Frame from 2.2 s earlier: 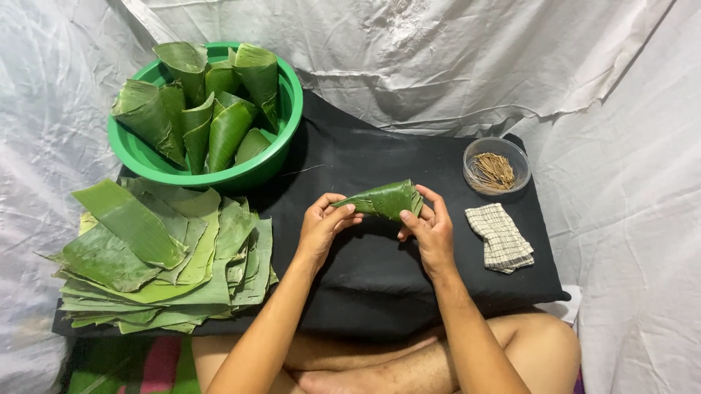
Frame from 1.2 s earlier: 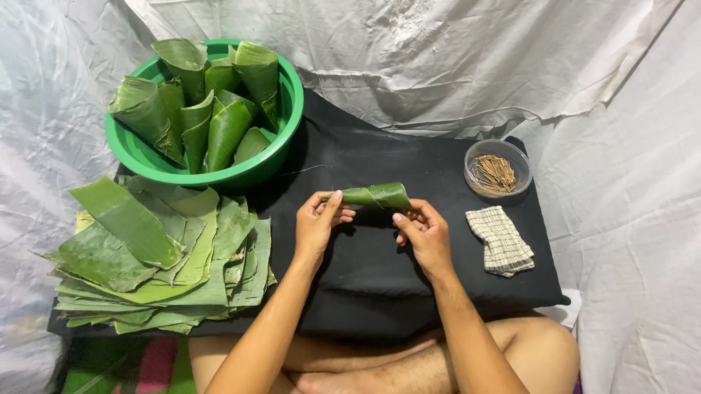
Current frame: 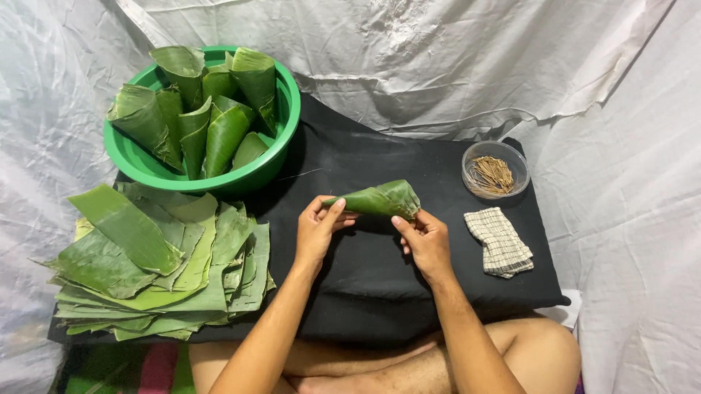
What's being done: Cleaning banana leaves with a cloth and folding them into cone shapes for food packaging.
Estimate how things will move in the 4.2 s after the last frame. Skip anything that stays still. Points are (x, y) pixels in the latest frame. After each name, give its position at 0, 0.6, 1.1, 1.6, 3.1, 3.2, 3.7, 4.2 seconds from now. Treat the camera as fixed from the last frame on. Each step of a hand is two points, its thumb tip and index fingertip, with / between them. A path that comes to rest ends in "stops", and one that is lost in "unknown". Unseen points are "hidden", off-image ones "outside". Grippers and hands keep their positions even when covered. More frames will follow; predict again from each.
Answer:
layered banana leaf cone: (380, 200) (380, 202) (380, 201) (379, 204) (378, 205) (378, 206) (363, 208) (357, 234)
left hand: (341, 202)/(342, 199) (344, 206)/(343, 197) (344, 206)/(343, 198) (359, 218)/(350, 200) (355, 212)/(350, 202) (360, 217)/(351, 204) (346, 208)/(339, 199) (354, 213)/(350, 208)
right hand: (394, 219)/(397, 218) (394, 218)/(397, 220) (392, 219)/(395, 219) (394, 218)/(396, 215) (393, 222)/(394, 214) (393, 221)/(394, 215) (396, 219)/(394, 217) (380, 228)/(376, 224)

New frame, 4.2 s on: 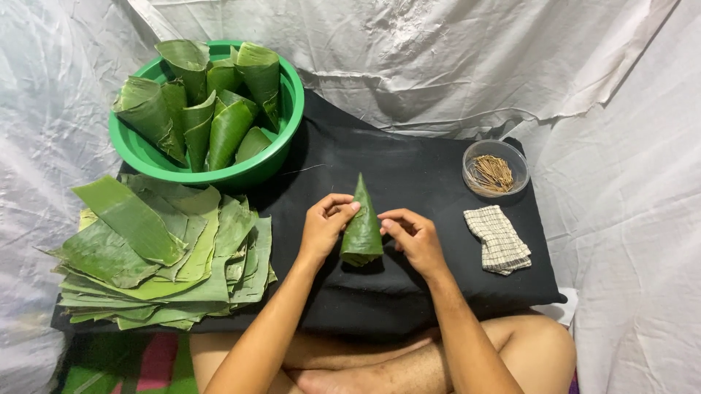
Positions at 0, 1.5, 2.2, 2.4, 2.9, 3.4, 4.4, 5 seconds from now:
layered banana leaf cone: (361, 228) (366, 211) (357, 192) (350, 186) (374, 207) (376, 205) (250, 75) (252, 44)
left hand: (358, 206)/(354, 201) (351, 205)/(347, 200) (353, 201)/(330, 184) (350, 199)/(334, 184) (367, 215)/(360, 199) (363, 209)/(360, 202) (257, 103)/(248, 81) (261, 70)/(251, 54)
right hand: (384, 222)/(380, 218) (414, 206)/(410, 204) (404, 212)/(401, 207) (386, 223)/(387, 218) (385, 220)/(386, 220) (392, 214)/(388, 214) (269, 107)/(276, 87) (267, 73)/(272, 26)

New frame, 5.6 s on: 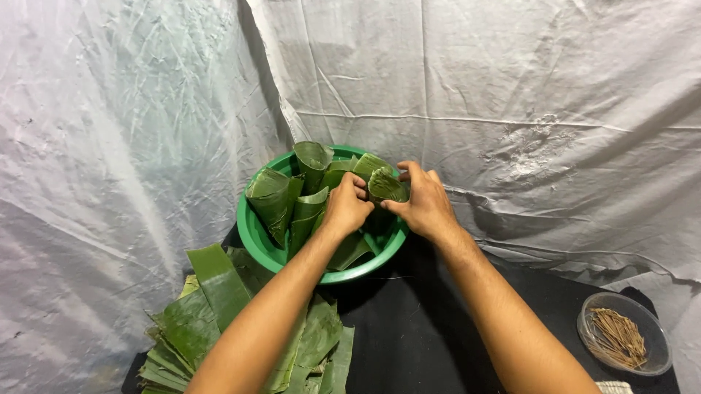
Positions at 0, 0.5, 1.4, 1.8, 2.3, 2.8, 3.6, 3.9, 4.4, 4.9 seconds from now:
banana leaf cone: (337, 172) (337, 172) (337, 172) (337, 172) (337, 172) (337, 172) hidden hidden hidden (315, 153)
narrow banana leaf cone: (306, 217) (306, 217) (306, 217) (306, 217) (316, 196) (315, 205) (309, 197) (308, 197) (297, 191) (295, 189)
glossy banana leaf cone: (331, 224) (331, 224) (331, 224) (331, 224) (331, 224) (326, 227) (325, 190) (327, 181) stops
left hand: (368, 208)/(362, 189) (371, 208)/(362, 197) (382, 224)/(361, 200) (377, 222)/(364, 209) (306, 206)/(313, 200) (308, 221)/(307, 208) (303, 207)/(299, 198) (299, 205)/(296, 196) (288, 205)/(285, 199) (288, 206)/(285, 201)
right hand: (388, 209)/(399, 168) (387, 208)/(395, 179) (390, 203)/(397, 190) (402, 199)/(405, 194) (388, 199)/(393, 201) (340, 220)/(355, 205) (344, 202)/(348, 173) (335, 223)/(338, 221) (316, 218)/(325, 189) (313, 204)/(317, 196)

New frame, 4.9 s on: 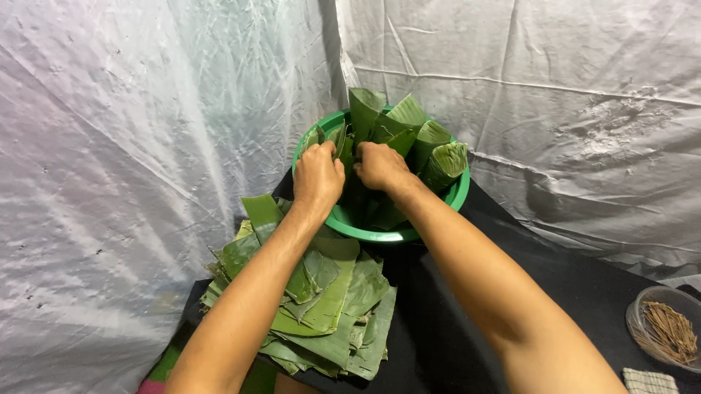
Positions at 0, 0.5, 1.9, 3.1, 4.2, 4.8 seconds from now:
banana leaf cone: (370, 120) (370, 120) (356, 87) (389, 132) (370, 122) (388, 129)
banana leaf cone: (366, 112) (384, 121) (406, 113) (406, 113) (406, 113) (419, 117)
narrow banana leaf cone: (342, 148) (344, 135) (360, 205) stops
left hand: (335, 165)/(332, 159) (345, 156)/(344, 151) (365, 129)/(345, 105) (359, 169)/(348, 161) (334, 144)/(325, 143) (336, 142)/(330, 131)
right hand: (358, 166)/(361, 158) (370, 159)/(373, 151) (379, 154)/(381, 146) (392, 158)/(399, 152) (372, 137)/(379, 135) (406, 127)/(408, 123)

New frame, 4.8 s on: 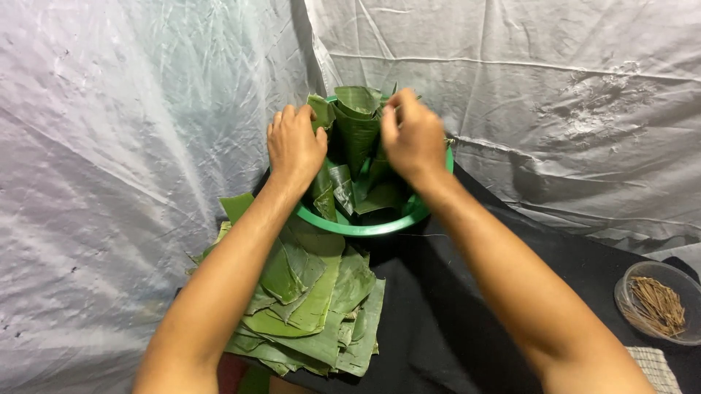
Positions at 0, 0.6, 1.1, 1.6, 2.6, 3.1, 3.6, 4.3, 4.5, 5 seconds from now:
banana leaf cone: (402, 102) (411, 104) (389, 75) (342, 45) (361, 144) (360, 140) (355, 145) (350, 141) (354, 142) (357, 138)
dark banana leaf cone: (379, 198) (379, 198) (379, 198) (379, 198) (381, 210) (377, 192) (396, 162) (408, 159) stops
left hand: (319, 133)/(312, 122) (351, 136)/(361, 106) (353, 136)/(357, 105) (367, 65)/(360, 62) (364, 166)/(343, 151) (363, 163)/(343, 149) (356, 163)/(335, 144) (343, 155)/(328, 135) (338, 147)/(335, 135) (330, 141)/(335, 131)
right hand: (389, 113)/(391, 108) (420, 102)/(415, 96) (436, 55)/(434, 61) (408, 95)/(411, 88) (376, 219)/(372, 201) (387, 167)/(379, 161) (419, 148)/(422, 145) (378, 175)/(385, 179) (346, 197)/(342, 182) (347, 190)/(344, 162)

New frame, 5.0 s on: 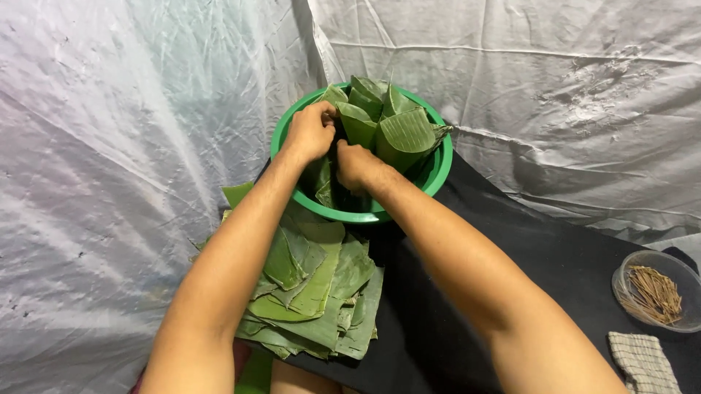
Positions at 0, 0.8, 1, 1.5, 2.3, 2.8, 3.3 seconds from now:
wide banana leaf cone: (322, 182) (321, 151) (315, 123) (317, 116) (319, 116) (305, 125) (305, 125)
banana leaf cone: (357, 125) (368, 109) (368, 109) (368, 109) hidden hidden hidden
narrow banana leaf cone: (343, 175) (347, 151) (344, 145) (349, 140) (359, 143) stops
left hand: (330, 129)/(335, 119) (306, 137)/(305, 132) (309, 130)/(311, 114) (310, 124)/(311, 112) (309, 123)/(315, 102) (245, 198)/(245, 187) (329, 287)/(313, 245)
right hand: (347, 178)/(344, 150) (346, 137)/(347, 136) (346, 129)/(348, 128) (344, 123)/(347, 123) (360, 180)/(352, 165) (376, 241)/(371, 247) (351, 272)/(354, 265)

